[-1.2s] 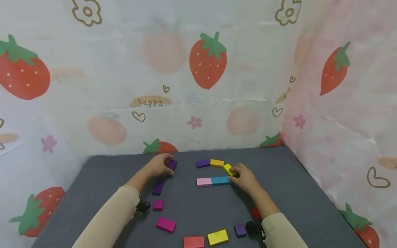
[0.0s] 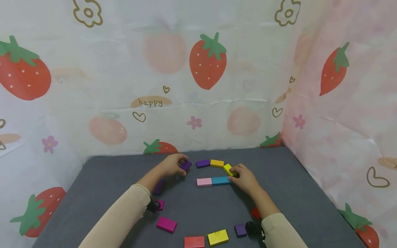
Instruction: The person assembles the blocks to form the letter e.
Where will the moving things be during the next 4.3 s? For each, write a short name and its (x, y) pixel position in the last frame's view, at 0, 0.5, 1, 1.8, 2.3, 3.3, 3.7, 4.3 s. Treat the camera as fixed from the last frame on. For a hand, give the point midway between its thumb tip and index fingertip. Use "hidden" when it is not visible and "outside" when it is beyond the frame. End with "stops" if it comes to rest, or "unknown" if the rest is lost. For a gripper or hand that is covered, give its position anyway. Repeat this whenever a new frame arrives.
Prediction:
left hand: (186, 163) (190, 166) (191, 167) (192, 166) (191, 166) (187, 163) (181, 161) (167, 165)

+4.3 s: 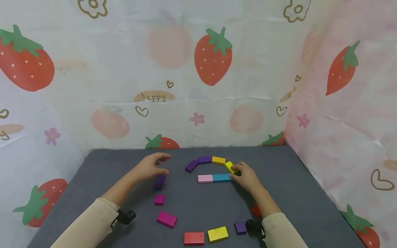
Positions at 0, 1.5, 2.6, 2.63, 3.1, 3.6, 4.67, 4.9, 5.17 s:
purple rectangular block: (159, 182) (160, 181) (174, 175) (175, 175) (182, 176) (184, 177) (187, 178) stops
left hand: (169, 161) (161, 176) (174, 170) (175, 170) (182, 171) (184, 172) (187, 173) stops

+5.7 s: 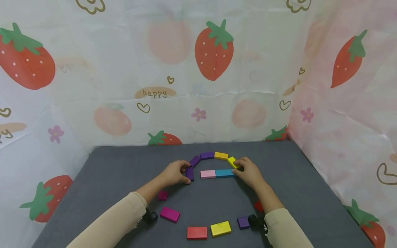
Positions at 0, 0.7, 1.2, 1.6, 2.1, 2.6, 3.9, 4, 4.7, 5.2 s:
small magenta square block: (163, 196) (163, 196) (163, 196) (163, 196) (163, 196) (163, 196) (163, 195) (163, 194) (172, 180) (186, 173)
left hand: (189, 170) (189, 170) (187, 168) (179, 165) (168, 175) (162, 183) (165, 190) (165, 190) (174, 178) (187, 170)

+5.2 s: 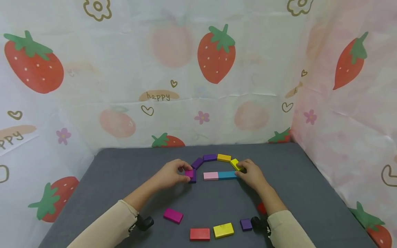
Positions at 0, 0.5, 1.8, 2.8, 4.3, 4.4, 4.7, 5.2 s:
small magenta square block: (189, 174) (197, 169) (199, 174) stops
left hand: (190, 172) (198, 167) (199, 171) (199, 173) (191, 164) (187, 165) (181, 168) (173, 179)

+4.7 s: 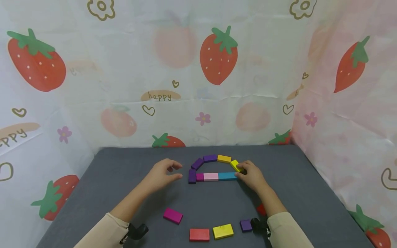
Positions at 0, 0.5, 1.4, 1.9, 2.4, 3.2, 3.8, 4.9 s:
long magenta block: (173, 216) (173, 216) (173, 216) (173, 216) (174, 215) (173, 211) (174, 201) (190, 190)
left hand: (182, 169) (173, 179) (172, 195) (173, 206) (175, 209) (175, 205) (175, 195) (190, 184)

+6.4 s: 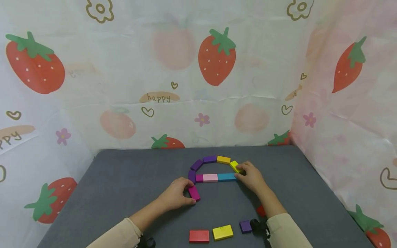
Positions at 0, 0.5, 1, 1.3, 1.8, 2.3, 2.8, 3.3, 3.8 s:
left hand: (192, 189) (192, 188) (192, 187) (193, 187) (193, 182) (197, 174) (198, 178) stops

